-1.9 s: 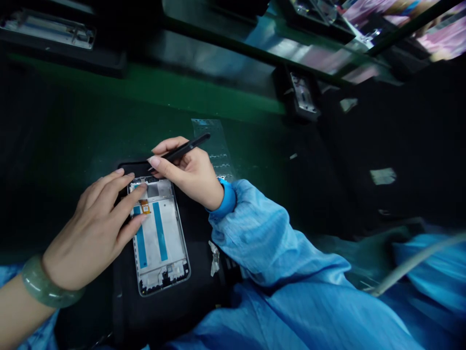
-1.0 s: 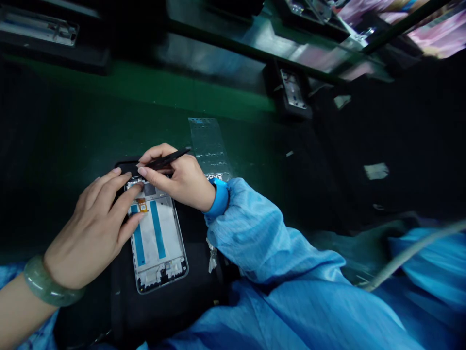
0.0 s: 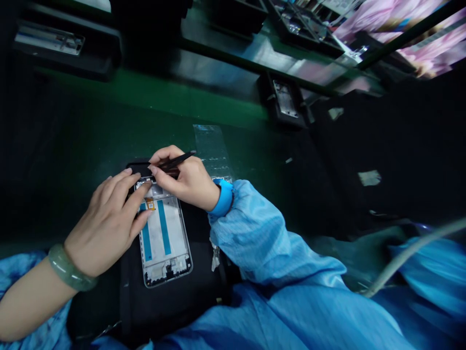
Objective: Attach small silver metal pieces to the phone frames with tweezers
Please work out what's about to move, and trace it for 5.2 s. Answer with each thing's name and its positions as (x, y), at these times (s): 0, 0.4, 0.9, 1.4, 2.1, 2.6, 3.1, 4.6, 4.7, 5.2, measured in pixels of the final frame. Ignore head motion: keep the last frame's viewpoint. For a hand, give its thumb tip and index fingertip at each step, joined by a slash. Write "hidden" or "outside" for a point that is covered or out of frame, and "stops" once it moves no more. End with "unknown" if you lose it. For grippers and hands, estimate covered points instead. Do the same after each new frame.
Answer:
black tweezers: (173, 162) (159, 171) (174, 163) (171, 160) (169, 158) (201, 74) hidden (269, 175) (260, 173) (249, 171)
black tray with phone frame: (172, 247) (172, 247) (172, 247) (172, 247) (172, 250) (158, 83) (122, 40) stops
black tray with phone frame: (283, 100) (283, 100) (283, 100) (283, 100) (283, 100) (283, 100) (283, 83) (135, 261) (142, 243) (142, 243)
left hand: (147, 210)/(149, 184) (148, 211)/(149, 185) (149, 213)/(149, 185) (149, 214)/(149, 185) (147, 211)/(151, 187) (123, 195)/(120, 160) (132, 204)/(130, 177) (170, 227)/(171, 190) (193, 230)/(196, 195) (216, 220)/(219, 198)
right hand: (154, 169)/(152, 165) (149, 173)/(145, 169) (153, 170)/(152, 167) (151, 168)/(151, 165) (174, 158)/(171, 156) (201, 82)/(205, 89) (259, 122)/(266, 114) (248, 170)/(249, 170) (241, 170)/(244, 171) (232, 170)/(235, 171)

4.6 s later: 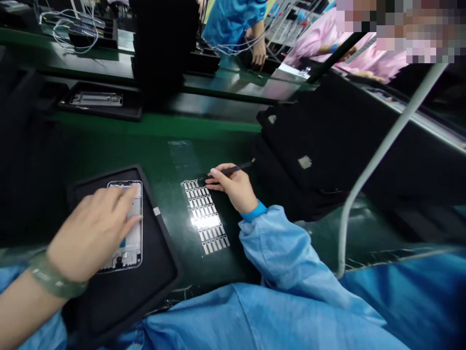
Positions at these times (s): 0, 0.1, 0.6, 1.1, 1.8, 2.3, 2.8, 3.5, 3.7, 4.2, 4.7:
black tweezers: (229, 171) (223, 171) (215, 171) (214, 172) (221, 175) (218, 175) (229, 169) (165, 152) (149, 157) (135, 175) (134, 179)
black tray with phone frame: (122, 251) (129, 238) stops
clear sheet of silver metal pieces: (200, 202) (200, 202) (200, 202) (200, 202) (193, 210) (195, 212) (192, 206) (178, 184) stops
small silver metal piece: hidden hidden hidden hidden hidden (193, 192) (193, 176) (138, 169) (127, 174) (118, 199) (118, 205)
left hand: (151, 219)/(151, 191) (171, 222)/(173, 194) (195, 215)/(197, 198) (192, 210)/(194, 190) (190, 196)/(191, 187) (188, 195)/(194, 188) (197, 192)/(193, 177) (124, 213)/(123, 179) (128, 215)/(121, 185) (115, 228)/(114, 213) (116, 230)/(113, 213)
right hand: (211, 170)/(216, 171) (206, 170)/(212, 172) (200, 171)/(206, 174) (198, 173)/(205, 175) (205, 173)/(209, 177) (201, 176)/(202, 176) (217, 163)/(213, 162) (145, 153)/(148, 156) (131, 157)/(136, 157) (112, 183)/(123, 182) (113, 190)/(119, 187)

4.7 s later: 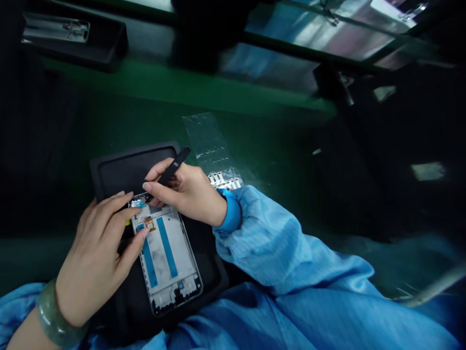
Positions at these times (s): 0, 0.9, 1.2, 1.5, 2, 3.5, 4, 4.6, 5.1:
black tweezers: (170, 172) (168, 173) (167, 174) (160, 180) (173, 164) (165, 179) (164, 178) (166, 183) (166, 177)
left hand: (145, 233)/(140, 211) (143, 231)/(141, 209) (141, 228)/(146, 206) (143, 227)/(144, 207) (142, 227)/(145, 205) stops
right hand: (143, 188)/(149, 181) (145, 185)/(147, 181) (142, 190)/(144, 180) (138, 197)/(137, 184) (142, 178)/(148, 169) (141, 189)/(143, 184) (140, 188)/(141, 185) (145, 190)/(144, 189) (142, 188)/(144, 184)

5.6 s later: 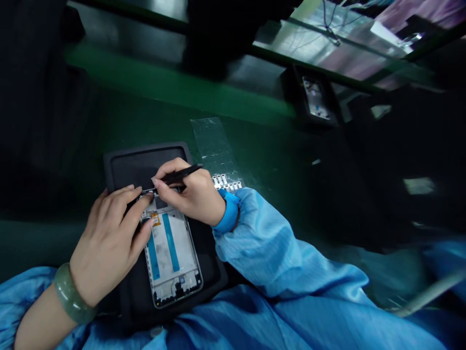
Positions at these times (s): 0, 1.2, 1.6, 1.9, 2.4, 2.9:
black tweezers: (177, 176) (227, 67) (226, 82) (225, 97) (223, 139) outside
black tray with phone frame: (164, 235) (172, 73) (161, 56) (161, 56) (153, 60) (146, 38)
black tray with phone frame: (314, 98) (314, 98) (331, 77) (323, 76) (294, 88) (185, 228)
left hand: (150, 221)/(150, 197) (130, 209)/(128, 185) (134, 214)/(134, 189) (140, 211)/(142, 191) (164, 105)/(157, 90) (129, 129)/(125, 119)
right hand: (155, 183)/(154, 182) (224, 73)/(223, 85) (293, 100)/(301, 91) (287, 95)/(289, 88) (242, 132)/(225, 110) (147, 337)/(155, 324)

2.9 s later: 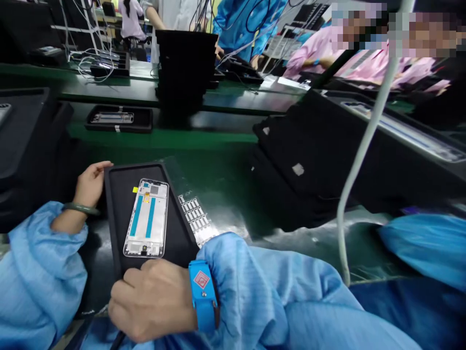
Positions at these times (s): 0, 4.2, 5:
black tweezers: (118, 340) (249, 166) (209, 192)
black tray with phone frame: (149, 226) (150, 240) (150, 240)
left hand: (112, 167)/(110, 161) (143, 214)/(148, 198) (190, 227)/(192, 210)
right hand: (115, 305)/(125, 304) (227, 161)/(220, 166) (194, 191)/(199, 194)

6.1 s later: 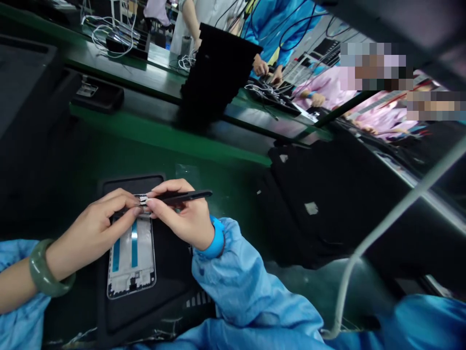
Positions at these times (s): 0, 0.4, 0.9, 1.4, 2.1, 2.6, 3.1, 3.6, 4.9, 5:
black tweezers: (181, 197) (170, 191) (156, 180) (150, 181) (149, 183) (150, 185) (153, 173) (152, 179) (144, 188) (144, 187)
small silver metal piece: (143, 200) (137, 200) (130, 193) (126, 198) (125, 199) (125, 200) hidden hidden hidden hidden
left hand: (140, 211)/(143, 210) (137, 214)/(138, 218) (121, 229)/(123, 205) (123, 231)/(123, 208) (121, 228)/(128, 207) (120, 221)/(129, 204) (121, 219)/(128, 203) stops
right hand: (147, 206)/(152, 191) (143, 197)/(150, 187) (138, 179)/(147, 177) (130, 185)/(138, 183) (129, 187)/(137, 184) (129, 191)/(133, 187) (131, 175)/(137, 174) (132, 183)/(136, 179) (129, 191)/(126, 187) (130, 190)/(127, 186)

